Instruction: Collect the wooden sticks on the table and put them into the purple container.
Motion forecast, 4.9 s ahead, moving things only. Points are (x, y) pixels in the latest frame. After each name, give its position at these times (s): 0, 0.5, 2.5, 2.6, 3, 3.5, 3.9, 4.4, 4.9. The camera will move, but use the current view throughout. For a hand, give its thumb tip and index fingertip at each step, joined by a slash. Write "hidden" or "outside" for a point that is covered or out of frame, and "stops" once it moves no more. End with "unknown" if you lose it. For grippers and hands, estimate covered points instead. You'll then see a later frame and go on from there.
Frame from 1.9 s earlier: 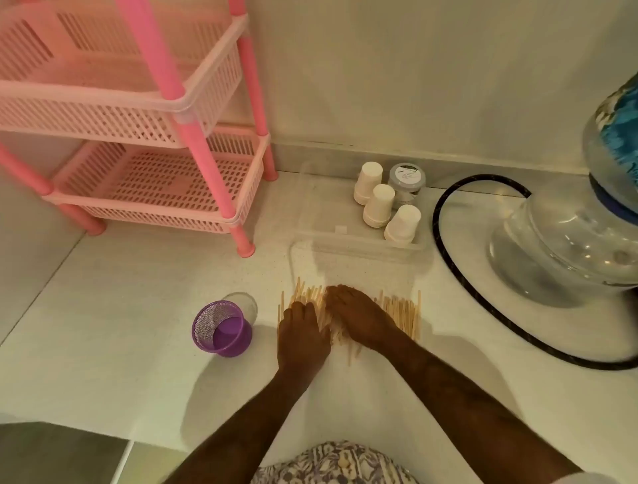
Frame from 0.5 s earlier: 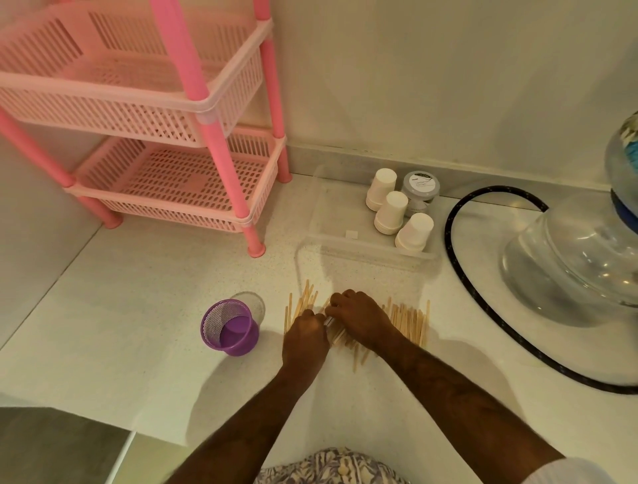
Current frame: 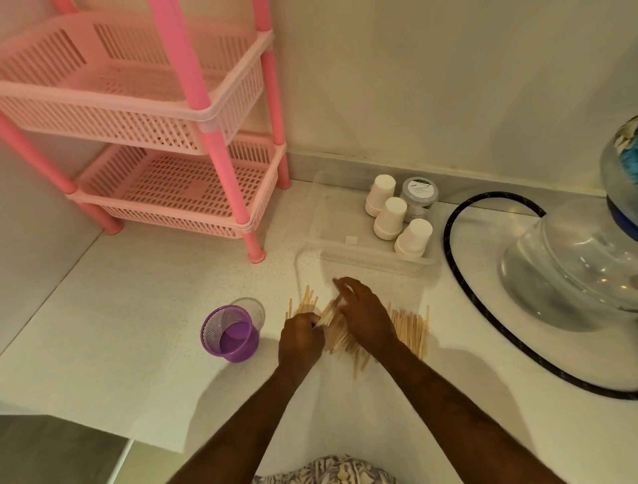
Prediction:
purple mesh container: (230, 333) (230, 333) (230, 333) (230, 333) (230, 333) (230, 333) (230, 333) (238, 321) (231, 317)
bunch of wooden sticks: (327, 314) (337, 304) (339, 283) (338, 284) (338, 281) (299, 280) (276, 283) (258, 290) (246, 303)
left hand: (322, 325)/(323, 328) (340, 315)/(345, 316) unknown
right hand: (340, 306)/(339, 281) (346, 292)/(333, 294) (356, 247)/(340, 273) (361, 242)/(338, 270) (372, 236)/(339, 257) (297, 263)/(290, 265) (274, 264)/(268, 268) (254, 272)/(248, 276) (230, 299)/(237, 294)

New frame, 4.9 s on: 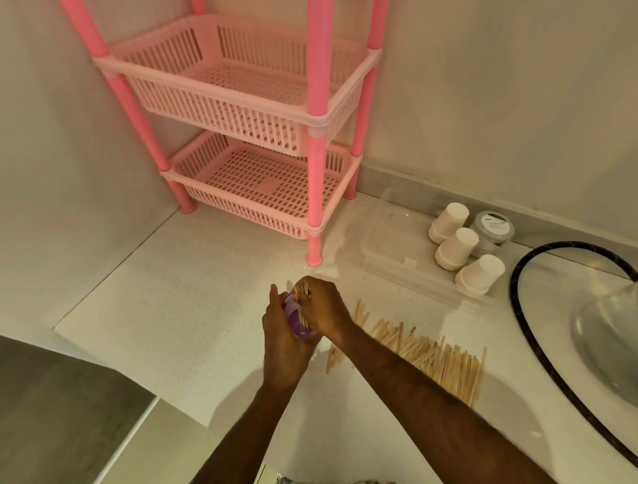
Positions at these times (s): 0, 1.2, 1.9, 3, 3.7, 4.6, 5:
purple mesh container: (294, 315) (315, 321) stops
left hand: (328, 323)/(280, 288) (337, 302)/(311, 272) (393, 323)/(387, 291) (390, 358)/(388, 341) (382, 351)/(384, 340) (384, 347)/(386, 340) (385, 341)/(387, 336)
right hand: (292, 298)/(297, 293) (324, 282)/(334, 261) (409, 329)/(428, 305) (400, 349)/(388, 332) (401, 344)/(390, 334) (406, 343)/(391, 334) (412, 337)/(394, 330)

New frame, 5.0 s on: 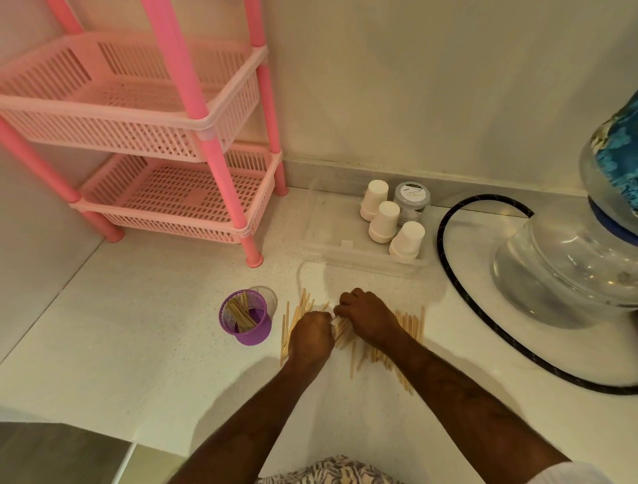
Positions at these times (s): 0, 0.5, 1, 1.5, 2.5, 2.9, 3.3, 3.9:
bunch of wooden sticks: (335, 321) (335, 306) (339, 309) (337, 280) (314, 270) (317, 269) (294, 275) (253, 290)
left hand: (329, 321)/(332, 317) (335, 320)/(336, 321) (339, 316)/(341, 316) (305, 285)/(332, 293) (286, 277)/(313, 264) (287, 269)/(316, 266) (291, 259)/(294, 250) (251, 276)/(255, 273)
right hand: (354, 312)/(337, 310) (340, 307)/(351, 275) (344, 295)/(332, 298) (337, 266)/(328, 266) (311, 262)/(296, 258) (314, 260)/(301, 258) (292, 268)/(287, 253) (249, 294)/(249, 278)

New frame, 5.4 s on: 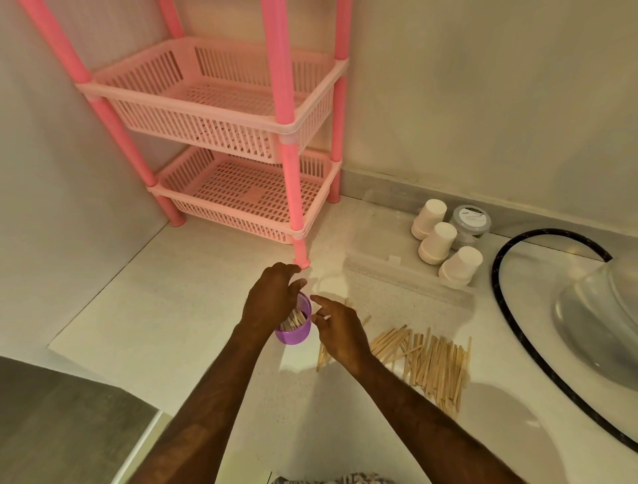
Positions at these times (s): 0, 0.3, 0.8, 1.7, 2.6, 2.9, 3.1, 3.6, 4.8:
bunch of wooden sticks: hidden hidden hidden (346, 322) (348, 333) (349, 335) (350, 335) (352, 335) (365, 317)
left hand: (301, 281)/(298, 268) (339, 285)/(327, 263) (371, 304)/(362, 275) (354, 354)/(343, 329) (348, 345)/(347, 327) (349, 339)/(346, 331) (350, 339)/(347, 331) (352, 338)/(348, 331) (369, 322)/(368, 322)
right hand: (310, 318)/(313, 296) (335, 310)/(345, 288) (379, 321)/(397, 295) (358, 338)/(349, 309) (357, 331)/(345, 316) (364, 329)/(354, 326) (367, 330)/(355, 328) (365, 327)/(354, 326) (369, 297)/(359, 296)

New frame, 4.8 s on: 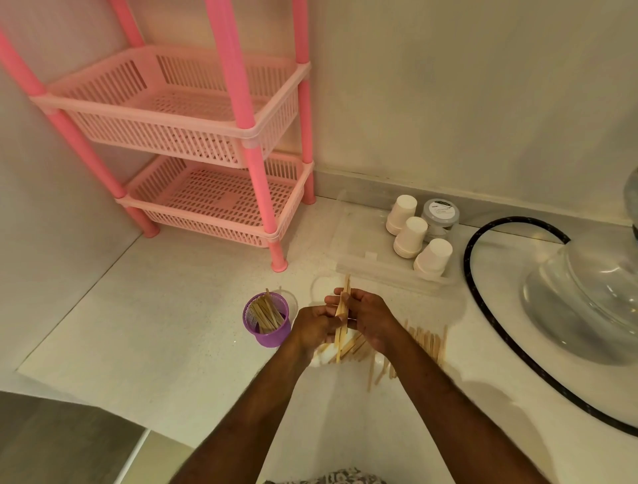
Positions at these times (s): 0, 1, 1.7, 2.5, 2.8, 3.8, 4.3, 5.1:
bunch of wooden sticks: (342, 314) (336, 280) (344, 289) (352, 283) (320, 277) (276, 302) (267, 314) hidden
left hand: (345, 318)/(345, 319) (303, 287)/(335, 274) (319, 292)/(344, 283) (341, 302)/(341, 291) (312, 299)/(314, 290) (290, 319)/(256, 299) (288, 317)/(255, 295) (287, 288)/(265, 268)
right hand: (344, 294)/(335, 294) (337, 268)/(333, 251) (355, 249)/(332, 271) (375, 242)/(354, 262) (332, 251)/(322, 249) (276, 279)/(271, 279) (268, 300)/(268, 279) (295, 294)/(307, 270)

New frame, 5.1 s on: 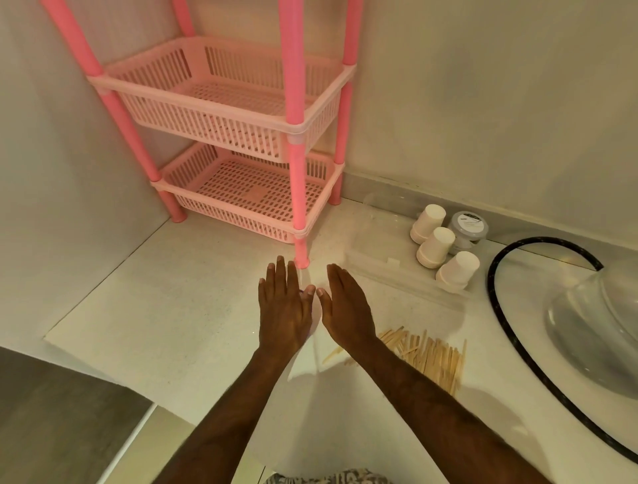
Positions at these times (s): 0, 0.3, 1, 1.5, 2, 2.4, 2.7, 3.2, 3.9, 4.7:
bunch of wooden sticks: hidden hidden hidden (386, 347) (384, 349) (383, 348) (382, 349) (381, 349) (382, 343) (378, 334)
left hand: (314, 285)/(293, 263) (350, 289)/(329, 259) (386, 344)/(372, 310) (404, 381)/(373, 348) (381, 358)/(376, 345) (378, 351)/(376, 345) (382, 353)/(377, 344) (374, 350)/(372, 346) (379, 350)/(376, 343) (375, 337)/(372, 341)
right hand: (320, 292)/(333, 269) (350, 308)/(365, 283) (406, 347)/(400, 318) (400, 363)/(389, 329) (397, 353)/(384, 334) (396, 347)/(387, 344) (397, 343)/(385, 339) (395, 344)/(382, 339) (396, 343)/(382, 336) (393, 333)/(382, 323)

